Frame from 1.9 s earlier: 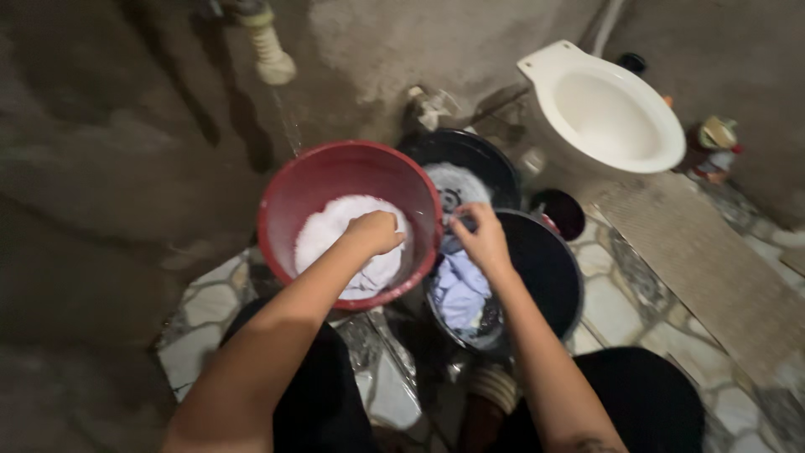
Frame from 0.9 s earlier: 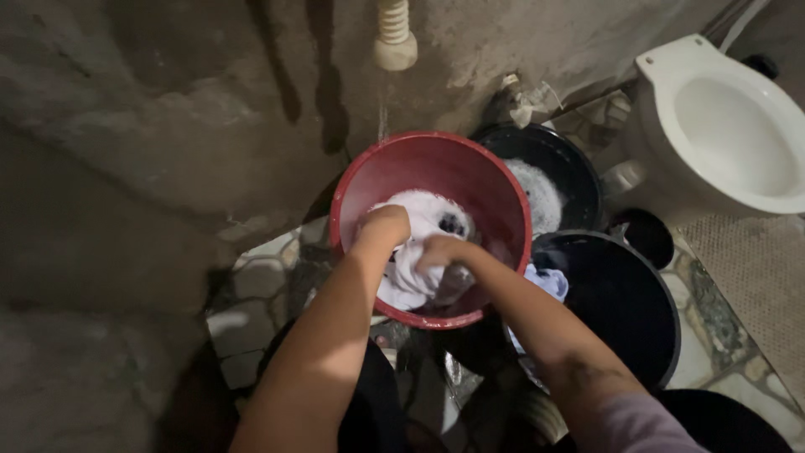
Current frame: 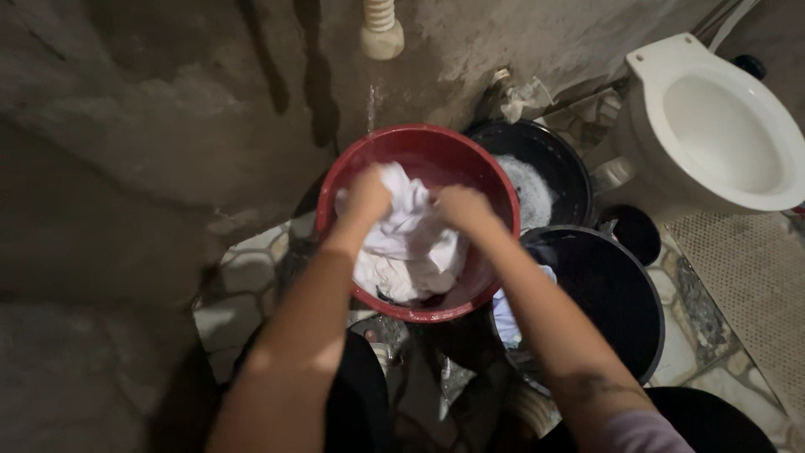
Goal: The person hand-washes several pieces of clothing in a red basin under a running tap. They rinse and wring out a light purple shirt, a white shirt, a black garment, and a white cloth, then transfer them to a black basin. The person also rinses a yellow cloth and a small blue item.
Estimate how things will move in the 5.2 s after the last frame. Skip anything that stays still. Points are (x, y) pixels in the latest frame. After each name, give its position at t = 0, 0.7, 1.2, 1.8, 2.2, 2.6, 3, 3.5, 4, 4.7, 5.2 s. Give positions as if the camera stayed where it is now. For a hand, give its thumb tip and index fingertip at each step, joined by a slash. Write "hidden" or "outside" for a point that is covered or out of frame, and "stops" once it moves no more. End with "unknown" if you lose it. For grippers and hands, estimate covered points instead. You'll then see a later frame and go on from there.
white shirt: (409, 220) (397, 231) (412, 228) (595, 107) (469, 200) (460, 176) (423, 188) (450, 209) (427, 210) (448, 236) (604, 225)
left hand: (382, 184)/(381, 176) (379, 248)/(376, 248) (392, 248)/(392, 248) outside (375, 218)/(371, 199) (438, 187)/(416, 161) (362, 145)/(388, 125) (403, 185)/(420, 173) (407, 155)/(400, 152) (452, 202)/(440, 183) (502, 206)/(505, 219)
right hand: (433, 224)/(430, 201) (412, 268)/(404, 251) (405, 238)/(404, 204) (437, 203)/(441, 183) (488, 150)/(476, 138) (506, 126)/(473, 107) (513, 163)/(464, 162) (509, 129)/(495, 118) (474, 161)/(453, 155) (445, 184)/(429, 186) (608, 150)/(599, 151)

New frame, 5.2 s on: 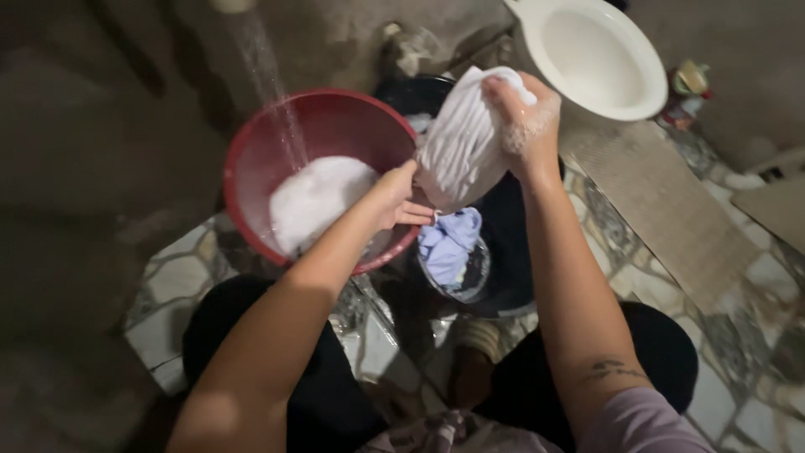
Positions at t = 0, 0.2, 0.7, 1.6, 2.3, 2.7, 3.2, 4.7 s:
white shirt: (465, 141) (491, 173) (497, 195) (418, 267) stops
cream-white cloth: hidden hidden hidden (319, 222) (306, 158) (248, 108) (193, 117) (201, 107)
left hand: (416, 161)/(424, 175) (441, 183)/(440, 194) (451, 201)/(447, 208) (314, 200)/(300, 190) (319, 216)/(299, 202) (273, 124)/(269, 115) (255, 77)/(252, 78) (283, 100)/(277, 92)
right hand: (493, 86)/(487, 89) (526, 125)/(522, 123) (526, 150)/(530, 154) (349, 222)/(346, 207) (328, 145)/(330, 137) (329, 87)/(329, 70) (268, 127)/(257, 94) (289, 85)/(298, 65)

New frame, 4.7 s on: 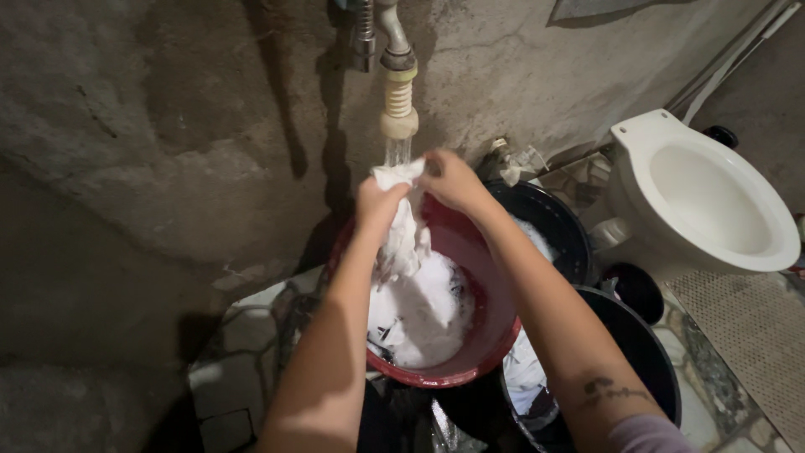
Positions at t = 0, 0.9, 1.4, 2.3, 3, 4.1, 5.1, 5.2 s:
cream-white cloth: (401, 220) (414, 187) (407, 193) (415, 181) (398, 191) (413, 196) (405, 192) (404, 195)
left hand: (407, 187)/(402, 179) (405, 177)/(405, 188) (410, 178)/(393, 175) (407, 190)/(381, 177) (373, 163)/(376, 148) (372, 168)/(393, 164) (386, 166)/(379, 170) (397, 167)/(383, 171)
right hand: (415, 176)/(424, 160) (435, 149)/(432, 117) (420, 167)/(415, 112) (442, 129)/(436, 124) (415, 228)/(407, 195) (454, 165)/(434, 162) (425, 158)/(402, 162) (410, 164)/(390, 169)

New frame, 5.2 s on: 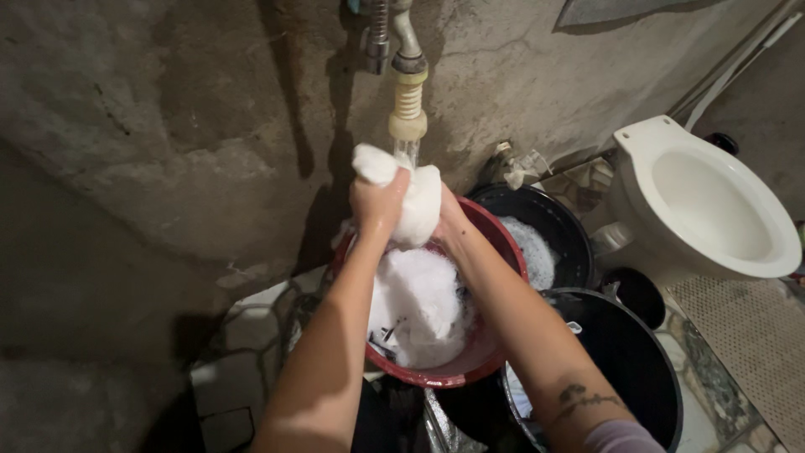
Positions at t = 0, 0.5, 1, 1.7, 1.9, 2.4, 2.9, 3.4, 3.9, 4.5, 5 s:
cream-white cloth: (409, 198) (428, 197) (402, 185) (410, 206) (422, 192) (424, 175) (402, 175) (417, 196) (413, 199) (489, 234) (610, 326)
left hand: (403, 170)/(389, 174) (405, 173)/(384, 190) (361, 148)/(376, 144) (350, 168)/(361, 168) (385, 205)/(364, 195) (416, 192)/(400, 174) (375, 161)/(381, 154) (350, 167)/(389, 207) (410, 171)/(398, 173) (508, 254)/(497, 220) (575, 283)/(563, 313)
right hand: (415, 167)/(395, 173) (463, 165)/(440, 171) (438, 202)/(431, 168) (445, 182)/(426, 168) (450, 144)/(447, 137) (482, 151)/(467, 140) (420, 172)/(389, 172) (436, 156)/(428, 155) (427, 180)/(409, 179) (473, 215)/(455, 219) (646, 283)/(635, 286)

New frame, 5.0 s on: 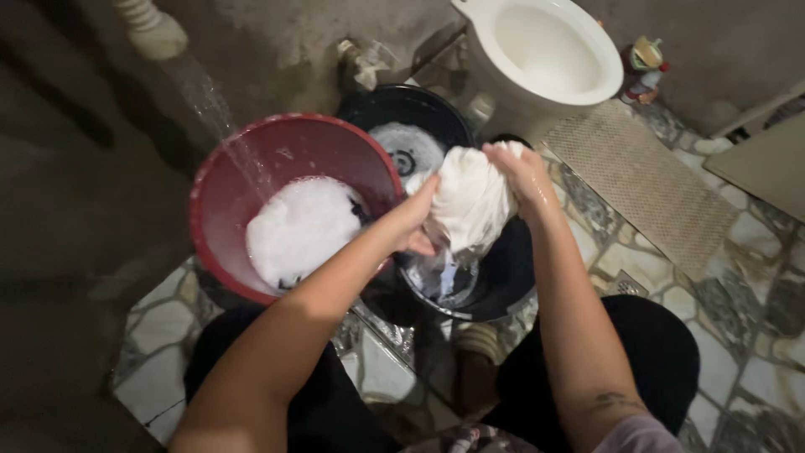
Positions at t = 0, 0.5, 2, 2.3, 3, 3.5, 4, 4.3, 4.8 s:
cream-white cloth: (470, 201) (449, 296) stops
black garment: hidden hidden (285, 193) (258, 146) (225, 181) (263, 173) (263, 193) (260, 188) (261, 200)
left hand: (437, 175)/(443, 207) (364, 191)/(353, 182) (301, 241)/(290, 220) (215, 170)/(207, 155) (150, 136)/(167, 124) (206, 170)/(167, 166) (271, 177)/(235, 148) (216, 148)/(197, 147) (190, 129)/(195, 142)
right hand: (490, 151)/(485, 157) (436, 191)/(436, 184) (244, 36)/(248, 36) outside (261, 214)/(242, 172) (273, 77)/(255, 87) (218, 96)/(209, 95) (234, 84)/(243, 65) (258, 138)/(255, 131)

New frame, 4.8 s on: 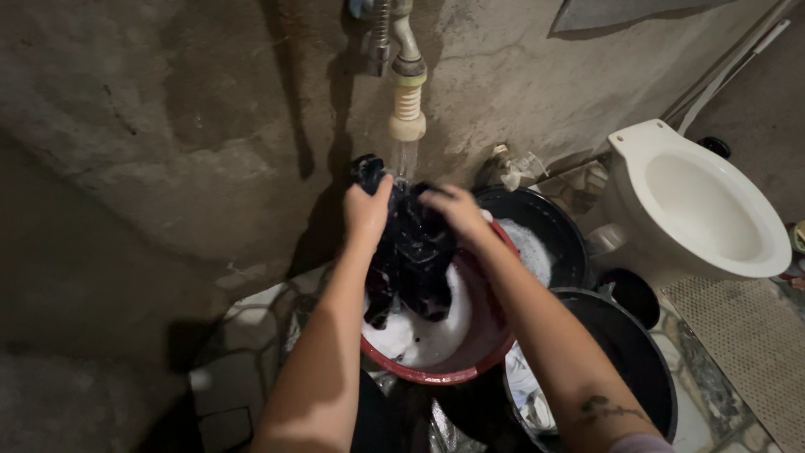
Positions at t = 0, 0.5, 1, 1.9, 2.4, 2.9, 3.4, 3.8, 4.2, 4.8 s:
black garment: (409, 245) (441, 217) (413, 230) (455, 212) (421, 234) (435, 190) (411, 197) (423, 191) (398, 193) (405, 197)
left hand: (388, 175)/(380, 183) (379, 190)/(365, 184) (370, 163)/(375, 159) (393, 195)/(378, 180) (429, 189)/(408, 157) (389, 188)/(400, 176) (387, 175)/(396, 165) (380, 207)/(368, 188) (360, 171)/(381, 170) (360, 176)/(368, 181)
right hand: (428, 195)/(424, 187) (529, 131)/(524, 130) (428, 184)/(434, 156) (534, 141)/(539, 122) (413, 197)/(418, 172) (481, 148)/(449, 144) (428, 192)/(393, 198) (445, 155)/(437, 156) (407, 168)/(397, 166) (423, 175)/(425, 163)

